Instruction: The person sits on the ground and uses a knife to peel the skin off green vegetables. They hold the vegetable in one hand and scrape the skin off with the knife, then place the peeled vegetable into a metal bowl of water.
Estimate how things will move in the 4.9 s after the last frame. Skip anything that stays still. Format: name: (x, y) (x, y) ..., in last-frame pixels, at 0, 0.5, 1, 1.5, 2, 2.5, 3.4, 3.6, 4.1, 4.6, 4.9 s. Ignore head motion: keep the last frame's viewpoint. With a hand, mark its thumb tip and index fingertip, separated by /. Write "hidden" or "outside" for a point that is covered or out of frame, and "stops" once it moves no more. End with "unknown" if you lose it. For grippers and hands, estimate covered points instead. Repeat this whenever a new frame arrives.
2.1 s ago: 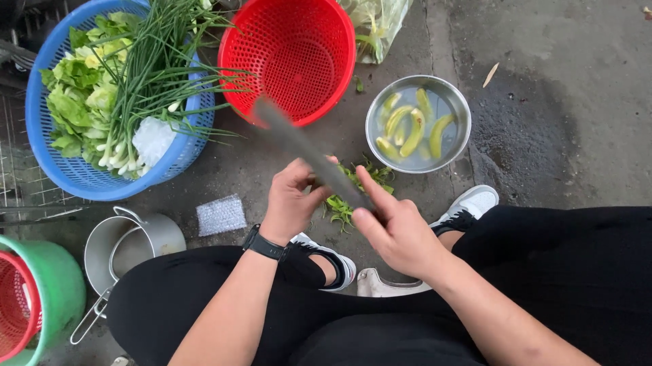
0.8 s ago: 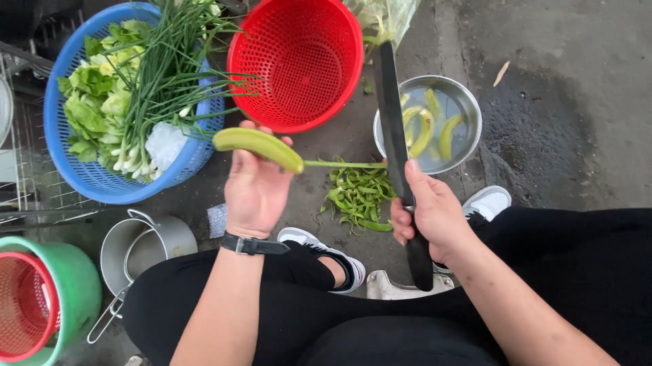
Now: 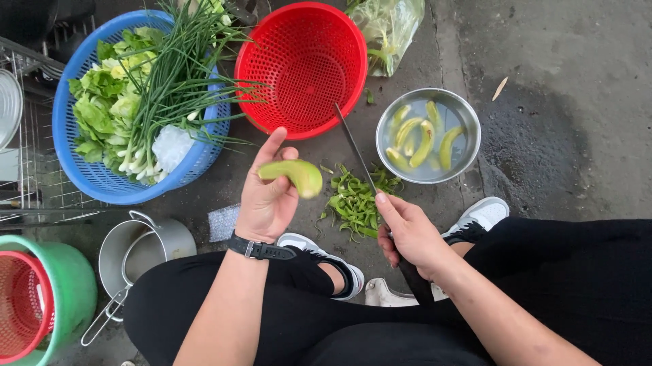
large knife with black handle: (373, 188) (304, 214) (309, 211) (348, 195) (387, 179) (327, 189) (422, 151) (418, 173) (417, 186) outside outside
peeled green banana: (295, 173) (327, 171) (330, 174) (337, 218) (338, 188) (346, 188) (329, 173) (279, 149) (305, 159) (405, 154) (413, 127)
left hand: (289, 178)/(282, 136) (312, 171)/(310, 148) (317, 169)/(316, 152) (337, 214)/(353, 186) (341, 198)/(333, 162) (354, 192)/(345, 178) (335, 185)/(316, 157) (286, 162)/(259, 134) (307, 162)/(291, 143) (413, 154)/(402, 145) (415, 134)/(407, 123)
right hand: (378, 194)/(370, 198) (356, 250)/(359, 188) (356, 245)/(355, 189) (446, 181)/(435, 140) (400, 194)/(385, 187) (362, 233)/(353, 192) (437, 158)/(421, 212) (429, 162)/(416, 195) (426, 170)/(408, 193) outside outside

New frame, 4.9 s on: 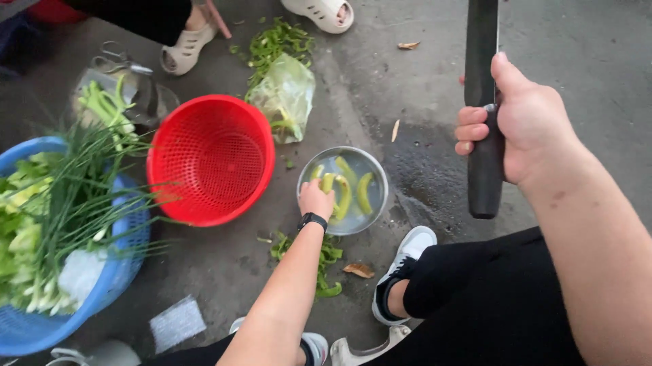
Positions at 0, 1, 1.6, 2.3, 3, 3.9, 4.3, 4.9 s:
large knife with black handle: (483, 71) (490, 43) (493, 50) (467, 47) (445, 46) (441, 58) (416, 93) (365, 288)
peeled green banana: (327, 185) (355, 183) hidden hidden hidden hidden hidden hidden
small green banana: hidden hidden hidden hidden hidden (269, 70) (218, 93) (240, 239)
left hand: (330, 191)/(321, 182) (357, 184)/(350, 178) (291, 121)/(289, 113) (289, 117)/(292, 117) (298, 121)/(317, 110) (256, 58)/(252, 47) (173, 78)/(171, 66) (246, 239)/(226, 211)
right hand: (496, 51)/(466, 83) (504, 17)/(471, 46) (508, 31)/(468, 57) (478, 36)/(444, 56) (451, 35)/(425, 51) (443, 44)/(424, 57) (421, 86)/(411, 90) (322, 228)/(315, 206)

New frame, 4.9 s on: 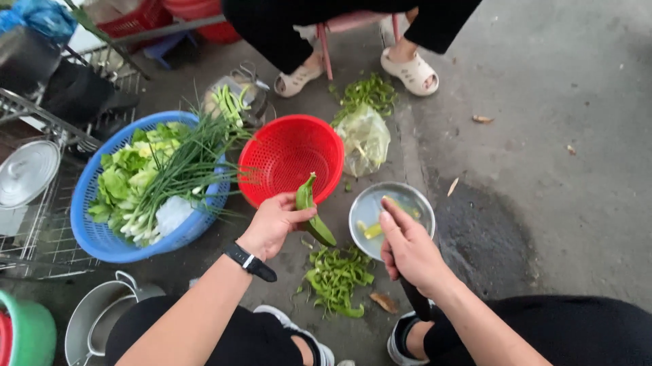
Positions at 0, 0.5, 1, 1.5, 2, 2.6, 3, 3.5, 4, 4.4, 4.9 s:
large knife with black handle: (405, 277) (316, 227) (307, 236) (314, 237) (311, 244) (325, 230) (333, 230) (388, 199) (333, 248) (315, 238) (326, 240)
small green banana: (311, 213) (309, 255) (301, 263) (305, 261) (304, 273) (313, 248) (305, 255) (283, 244) (295, 249) (302, 259) (308, 250)
left hand: (317, 213)/(305, 190) (318, 252)/(313, 231) (318, 256)/(310, 251) (317, 258)/(313, 247) (315, 265)/(314, 256) (295, 234)/(305, 241) (303, 242)/(316, 229) (282, 255)/(297, 239) (299, 260)/(305, 239) (304, 265)/(314, 254) (309, 261)/(320, 240)
right hand: (386, 215)/(381, 202) (329, 258)/(330, 237) (324, 267)/(326, 245) (330, 268)/(330, 245) (331, 271)/(330, 247) (337, 253)/(321, 237) (353, 249)/(330, 262) (377, 217)/(366, 262) (339, 250)/(331, 258) (330, 264)/(325, 243) (337, 260)/(330, 242)

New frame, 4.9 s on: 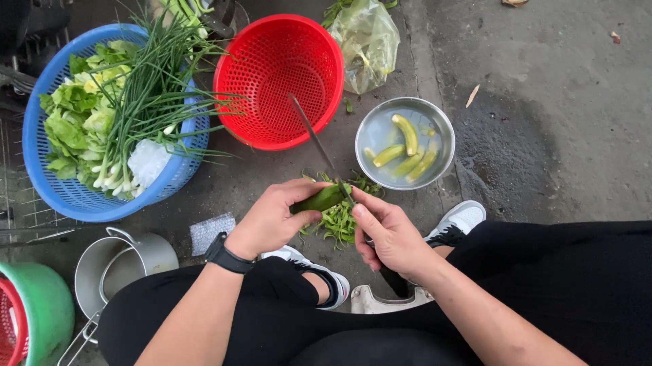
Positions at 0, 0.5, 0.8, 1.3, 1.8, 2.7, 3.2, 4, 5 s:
large knife with black handle: (341, 185) (286, 223) (306, 201) (342, 162) (322, 190) (290, 209) (376, 150) (293, 213) (318, 195)
small green banana: (321, 199) (315, 186) (316, 201) (312, 203) (295, 159) (326, 179) (308, 175) (322, 179) (328, 195)
left hand: (324, 212)/(333, 186) (306, 178)/(325, 181) (311, 198)/(333, 193) (308, 208)/(320, 195) (291, 159)/(299, 146) (315, 182)/(333, 172) (303, 174)/(315, 155) (315, 178)/(327, 162) (325, 193)/(337, 171)
right hand: (358, 208)/(345, 185) (331, 249)/(326, 206) (357, 231)/(337, 200) (388, 209)/(370, 174) (356, 225)/(354, 182) (342, 237)/(328, 199) (397, 189)/(382, 156) (336, 245)/(337, 193) (425, 182)/(412, 143)

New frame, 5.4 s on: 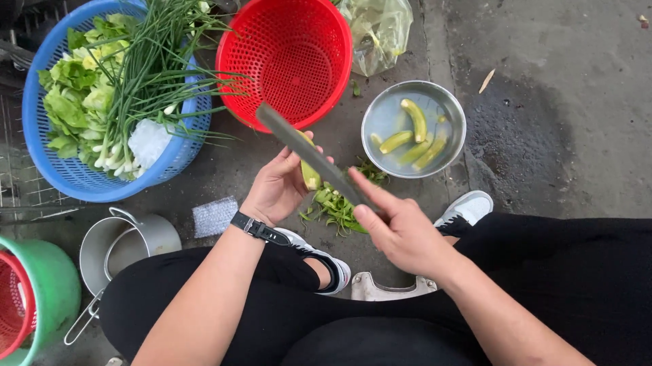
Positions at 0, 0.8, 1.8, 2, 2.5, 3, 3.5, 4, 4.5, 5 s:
large knife with black handle: (331, 175) (292, 205) (438, 115) (435, 118) (339, 166) (283, 210) (284, 211) (398, 107) (376, 145) (356, 173)
small green banana: (309, 166) (328, 172) (327, 179) (318, 172) (303, 159) (328, 175) (331, 180) (325, 200) (316, 170) (312, 165)
left hand: (300, 150)/(308, 132) (317, 165)/(327, 148) (319, 181)/(335, 167) (308, 166)/(326, 154) (289, 145)/(309, 136) (315, 157)/(342, 155) (321, 165)/(347, 163) (316, 194)/(342, 158) (324, 193)/(319, 153) (327, 181)/(312, 150)
right hand: (361, 210)/(350, 172) (340, 235)/(339, 181) (447, 151)/(435, 111) (444, 157)/(438, 116) (367, 204)/(364, 160) (333, 243)/(337, 174) (336, 245)/(333, 190) (422, 168)/(409, 131) (396, 177)/(380, 160) (366, 189)/(366, 172)

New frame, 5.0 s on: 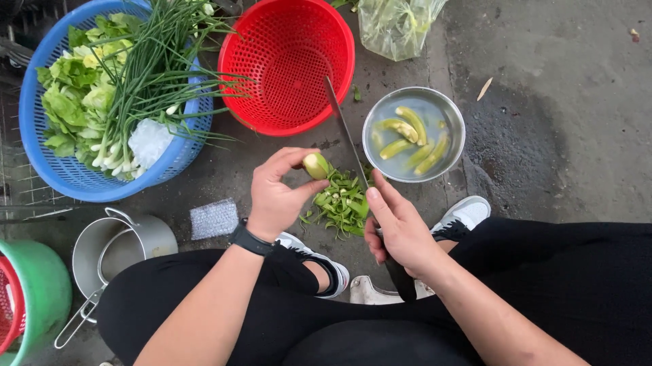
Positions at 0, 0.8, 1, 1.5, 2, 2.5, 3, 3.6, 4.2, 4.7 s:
large knife with black handle: (361, 175) (367, 150) (392, 154) (365, 183) (362, 183) (360, 161) (322, 175) (450, 131) (364, 186) (369, 175)
small green banana: (318, 167) (328, 175) (296, 152) (267, 145) (305, 170) (343, 173) (347, 163) (317, 155) (299, 162) (324, 179)
left hand: (332, 183)/(318, 152) (341, 185)/(328, 165) (313, 168)/(285, 133) (248, 133)/(266, 114) (284, 146)/(312, 136) (348, 193)/(341, 172) (342, 191)/(337, 185) (313, 174)/(297, 147) (287, 152)/(295, 127) (323, 179)/(316, 147)
right hand: (372, 190)/(370, 174) (385, 180)/(362, 218) (402, 168)/(384, 201) (373, 186)/(357, 198) (366, 190)/(360, 187) (380, 200)/(349, 182) (361, 226)/(347, 188) (459, 145)/(429, 186) (372, 193)/(355, 195) (380, 192)/(358, 190)

